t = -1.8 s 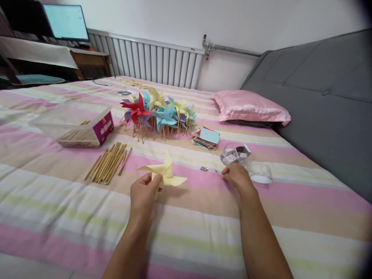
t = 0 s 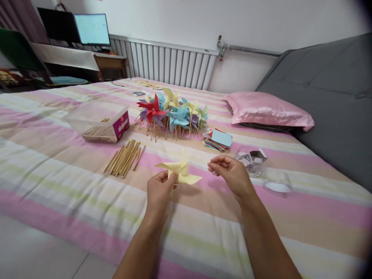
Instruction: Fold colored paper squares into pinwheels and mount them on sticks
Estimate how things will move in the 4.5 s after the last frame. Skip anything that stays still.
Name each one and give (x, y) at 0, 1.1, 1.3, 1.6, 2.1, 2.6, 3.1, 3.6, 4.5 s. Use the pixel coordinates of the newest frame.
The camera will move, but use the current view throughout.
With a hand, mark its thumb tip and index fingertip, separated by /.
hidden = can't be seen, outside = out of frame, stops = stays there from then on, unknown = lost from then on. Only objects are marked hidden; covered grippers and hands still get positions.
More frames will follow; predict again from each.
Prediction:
yellow paper pinwheel: (180, 170) (184, 168) (184, 168) (184, 168) (187, 169) (188, 170) (189, 171) (190, 172) (188, 178)
small metal pin: (209, 164) (185, 176) (185, 176) (184, 177) hidden hidden hidden hidden hidden
left hand: (179, 173)/(179, 174) (187, 174)/(187, 177) (187, 173)/(187, 178) (187, 174)/(187, 178) (188, 175)/(188, 179) (188, 176)/(189, 176) (188, 176)/(189, 177) (190, 177)/(189, 180) (140, 173)/(143, 171)
right hand: (211, 164)/(211, 163) (190, 177)/(187, 175) (190, 177)/(186, 177) (189, 176)/(187, 179) (188, 176)/(199, 162) (187, 177)/(184, 172) (186, 175)/(184, 172) (187, 175)/(185, 173) (185, 179)/(184, 177)

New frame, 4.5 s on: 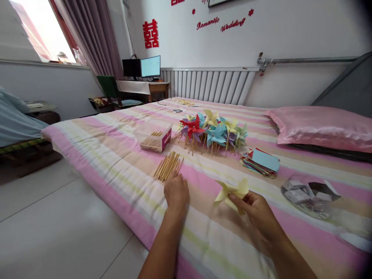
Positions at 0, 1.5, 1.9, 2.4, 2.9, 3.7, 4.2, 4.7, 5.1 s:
yellow paper pinwheel: (232, 193) (262, 181) (262, 181) (259, 202) (251, 208) (250, 205) (250, 205) (253, 207) (253, 206)
wooden stick: hidden (212, 188) (211, 186) (229, 183) (238, 191) (247, 193) (247, 193) (248, 195) (250, 195)
left hand: (184, 179)/(185, 178) (205, 186)/(197, 189) (207, 189)/(208, 192) (224, 186)/(225, 189) (238, 199)/(233, 197) (243, 201)/(235, 197) (240, 200)/(236, 197) (243, 201)/(238, 199) (245, 203)/(239, 200)
right hand: (230, 194)/(226, 191) (260, 185)/(258, 180) (261, 185)/(259, 182) (259, 199)/(256, 197) (252, 203)/(252, 202) (256, 202)/(257, 202) stops

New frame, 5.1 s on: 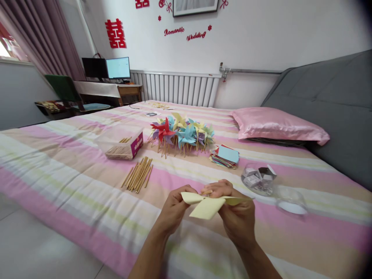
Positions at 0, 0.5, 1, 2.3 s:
yellow paper pinwheel: (207, 203) (208, 204) (214, 197) (212, 171)
small metal pin: (205, 198) hidden hidden (211, 171)
left hand: (201, 201)/(199, 200) (199, 201)/(199, 201) (202, 200)/(202, 204) (205, 194)/(208, 197)
right hand: (208, 197)/(210, 199) (207, 198)/(212, 201) (214, 194)/(216, 187) (219, 176)/(215, 168)

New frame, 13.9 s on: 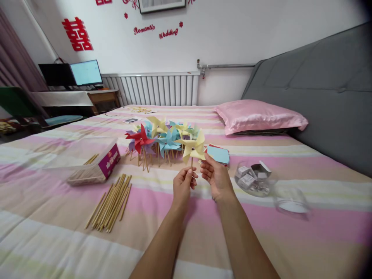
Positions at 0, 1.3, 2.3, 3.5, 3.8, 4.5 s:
yellow paper pinwheel: (193, 147) (194, 151) (177, 154) (173, 154) (169, 160) (168, 160)
wooden stick: (192, 164) (191, 171) (180, 173) (178, 173) (176, 176) (176, 175)
small metal pin: (193, 148) (193, 151) (176, 155) (173, 155) (168, 160) (168, 160)
left hand: (193, 169)/(195, 170) (184, 170)/(182, 167) (177, 167)/(177, 174) (174, 168)/(173, 173) (168, 165)/(168, 168) (167, 164)/(166, 166)
right hand: (204, 154)/(202, 160) (189, 166)/(187, 170) (179, 180)/(181, 178) (177, 179)/(178, 176) (176, 184)/(177, 180) (176, 183)/(177, 181)

